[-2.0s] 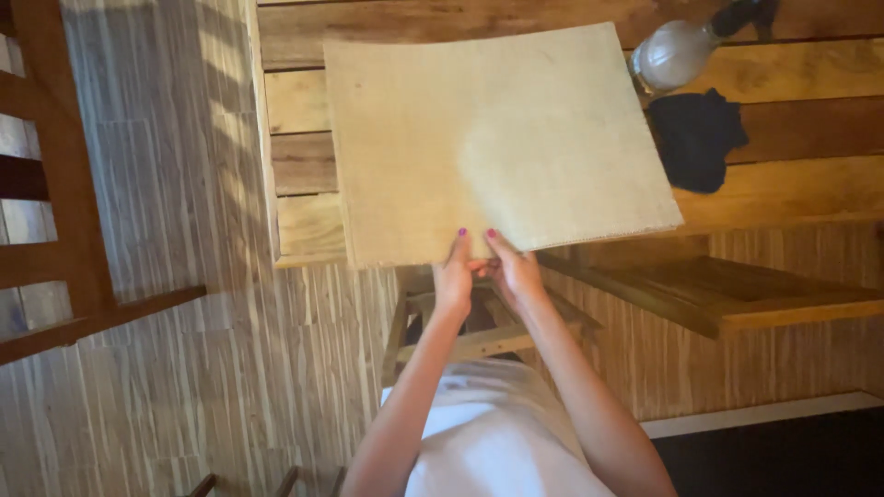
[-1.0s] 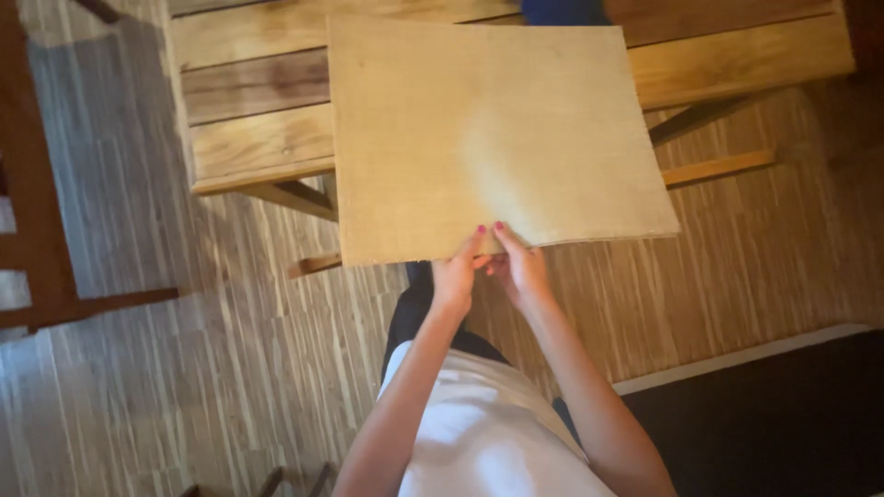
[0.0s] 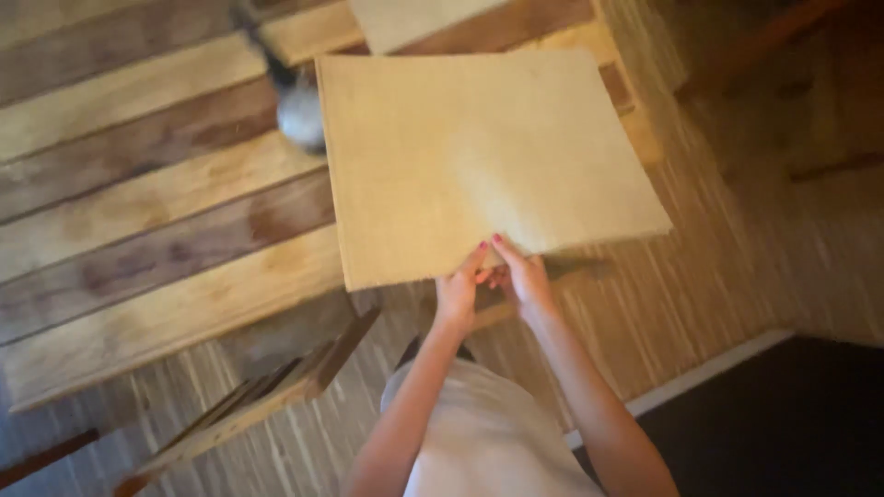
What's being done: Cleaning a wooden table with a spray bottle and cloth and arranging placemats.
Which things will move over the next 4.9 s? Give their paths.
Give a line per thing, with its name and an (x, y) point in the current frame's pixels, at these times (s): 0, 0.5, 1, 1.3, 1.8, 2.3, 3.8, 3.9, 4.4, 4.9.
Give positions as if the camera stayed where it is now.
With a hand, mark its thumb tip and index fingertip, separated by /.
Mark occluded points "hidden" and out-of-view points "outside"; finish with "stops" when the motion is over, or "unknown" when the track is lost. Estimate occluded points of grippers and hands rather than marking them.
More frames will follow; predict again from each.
stack of beige woven placemats: (477, 155) (560, 87) (593, 61) (555, 38) outside outside outside outside outside outside
left hand: (480, 247)/(477, 241) (566, 179)/(558, 176) (613, 145)/(585, 145) (583, 121)/(564, 122) (512, 61)/(507, 72) (449, 41)/(452, 53) (466, 55)/(455, 57) (464, 54)/(456, 54) (471, 34)/(483, 53) (470, 50)/(468, 55)
right hand: (499, 240)/(491, 240) (581, 170)/(568, 177) (626, 131)/(620, 144) (596, 107)/(590, 116) (522, 52)/(522, 66) (486, 13)/(488, 31) (496, 3)/outside (493, 1)/outside outside (508, 38)/(472, 7)

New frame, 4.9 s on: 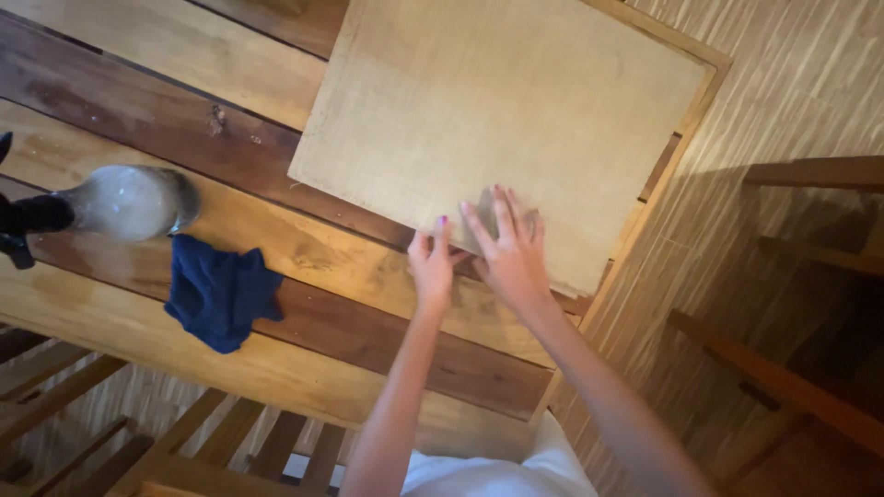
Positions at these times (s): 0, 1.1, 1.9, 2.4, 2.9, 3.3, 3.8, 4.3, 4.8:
clear spray bottle with black trigger: (105, 204) (105, 204) (105, 204) (105, 204) (105, 204) (105, 204) (105, 204) (105, 204) (117, 231)
left hand: (444, 222)/(448, 216) (465, 252)/(465, 256) (436, 378)/(440, 373) (380, 475)/(375, 472) (227, 467)/(216, 468) (67, 403)/(57, 403) (14, 391)/(43, 381) (49, 271)/(45, 244) (91, 241)/(40, 150)
right hand: (478, 259)/(466, 204) (481, 283)/(470, 242) (433, 465)/(421, 445) outside outside outside outside (1, 284)/outside (45, 239)/(74, 225)

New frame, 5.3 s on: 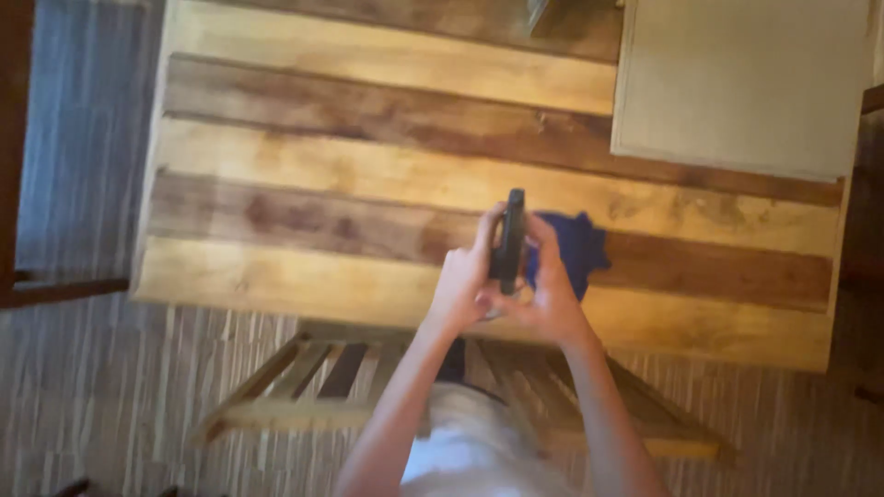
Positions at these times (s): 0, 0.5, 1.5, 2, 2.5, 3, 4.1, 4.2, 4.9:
clear spray bottle with black trigger: (507, 260) (414, 379) (50, 323) (121, 189) (112, 70) outside outside outside outside
left hand: (504, 280)/(493, 204) (431, 390)/(383, 335) (35, 337)/outside (113, 197)/(123, 120) (103, 85)/(146, 11) outside outside outside outside
right hand: (484, 300)/(522, 219) (368, 399)/(393, 334) outside/(9, 261) (97, 102)/(132, 137) outside/(121, 9) outside outside outside outside

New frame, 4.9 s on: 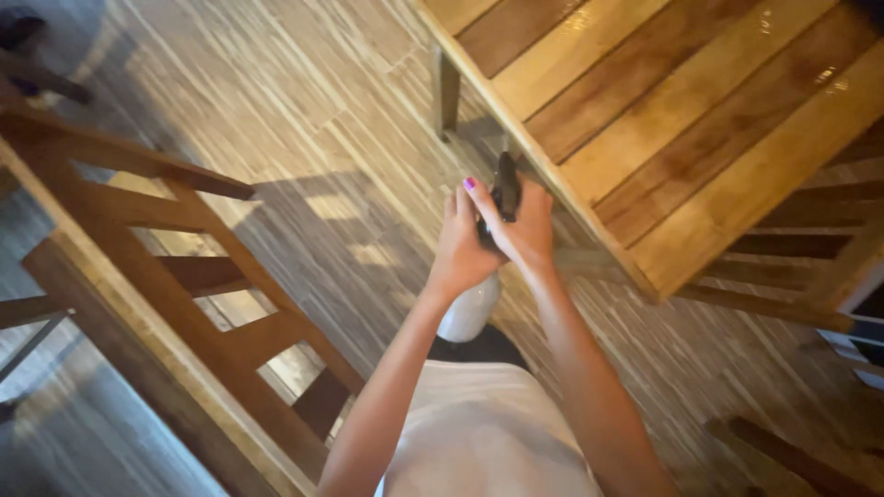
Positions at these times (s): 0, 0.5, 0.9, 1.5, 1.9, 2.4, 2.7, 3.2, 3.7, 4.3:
clear spray bottle with black trigger: (486, 248) (447, 236) (539, 233) (756, 246) (854, 237) (807, 163) (787, 143) (756, 153) stops
left hand: (515, 247)/(489, 187) (474, 240)/(453, 179) (557, 248)/(557, 178) (762, 249)/(784, 187) (851, 246)/outside (807, 174)/(834, 103) (771, 150)/(807, 97) (749, 188)/(722, 166) outside outside
right hand: (470, 185)/(497, 192) (428, 179)/(452, 187) (534, 185)/(559, 186) (753, 209)/(792, 198) (852, 207)/outside (792, 151)/(856, 101) (770, 143)/(831, 89) (793, 176)/(840, 125) outside outside

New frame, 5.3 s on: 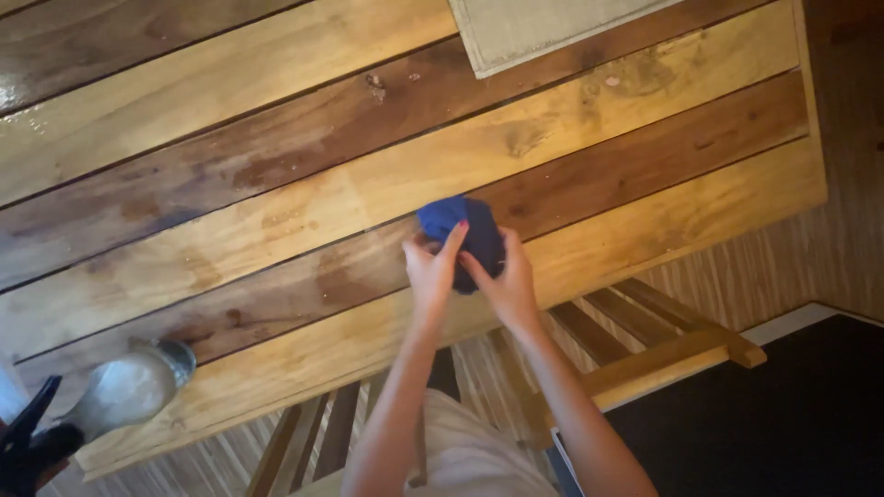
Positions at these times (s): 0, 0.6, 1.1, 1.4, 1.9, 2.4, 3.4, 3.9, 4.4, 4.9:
dark blue cloth: (463, 240) (432, 343) outside outside outside outside outside (109, 27) outside outside
left hand: (460, 227)/(429, 231) (426, 333)/(419, 300) outside/(238, 474) outside outside outside outside (95, 11)/outside outside outside
right hand: (464, 256)/(489, 231) (461, 346)/(478, 316) outside outside outside outside outside (121, 29)/(144, 5) (155, 5)/outside outside/(275, 3)

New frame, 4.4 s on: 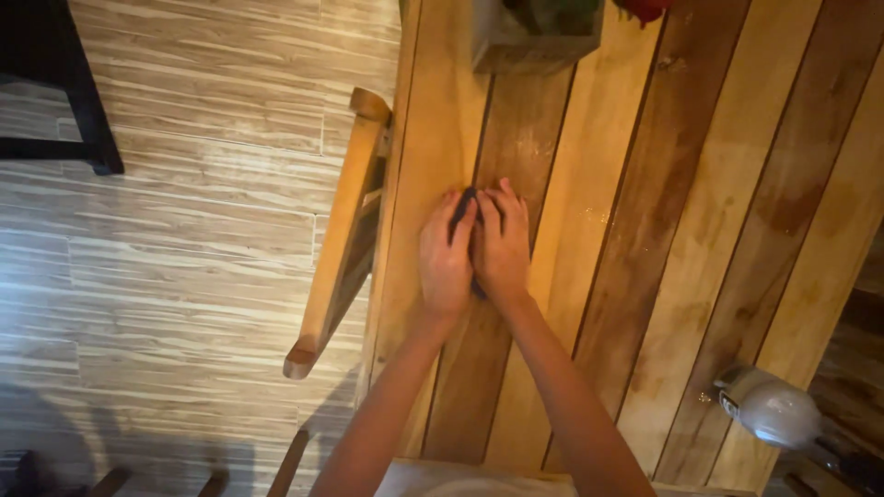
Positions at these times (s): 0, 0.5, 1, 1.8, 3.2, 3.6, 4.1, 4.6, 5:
dark blue cloth: (470, 228) (507, 147) (522, 164) (590, 127) (513, 417) (499, 440) (396, 422) (378, 363) (415, 403)
left hand: (467, 227)/(470, 200) (497, 157)/(487, 109) (515, 173)/(516, 149) (582, 137)/(588, 111) (503, 433)/(499, 425) (491, 458)/(485, 452) (391, 439)/(380, 434) (377, 378)/(366, 369) (409, 422)/(404, 413)
right hand: (476, 219)/(481, 193) (504, 136)/(535, 113) (527, 165)/(545, 138) (604, 132)/(614, 88) (512, 424)/(515, 407) (497, 439)/(496, 427) (399, 422)/(383, 412) (389, 359)/(373, 349) (425, 402)/(415, 390)

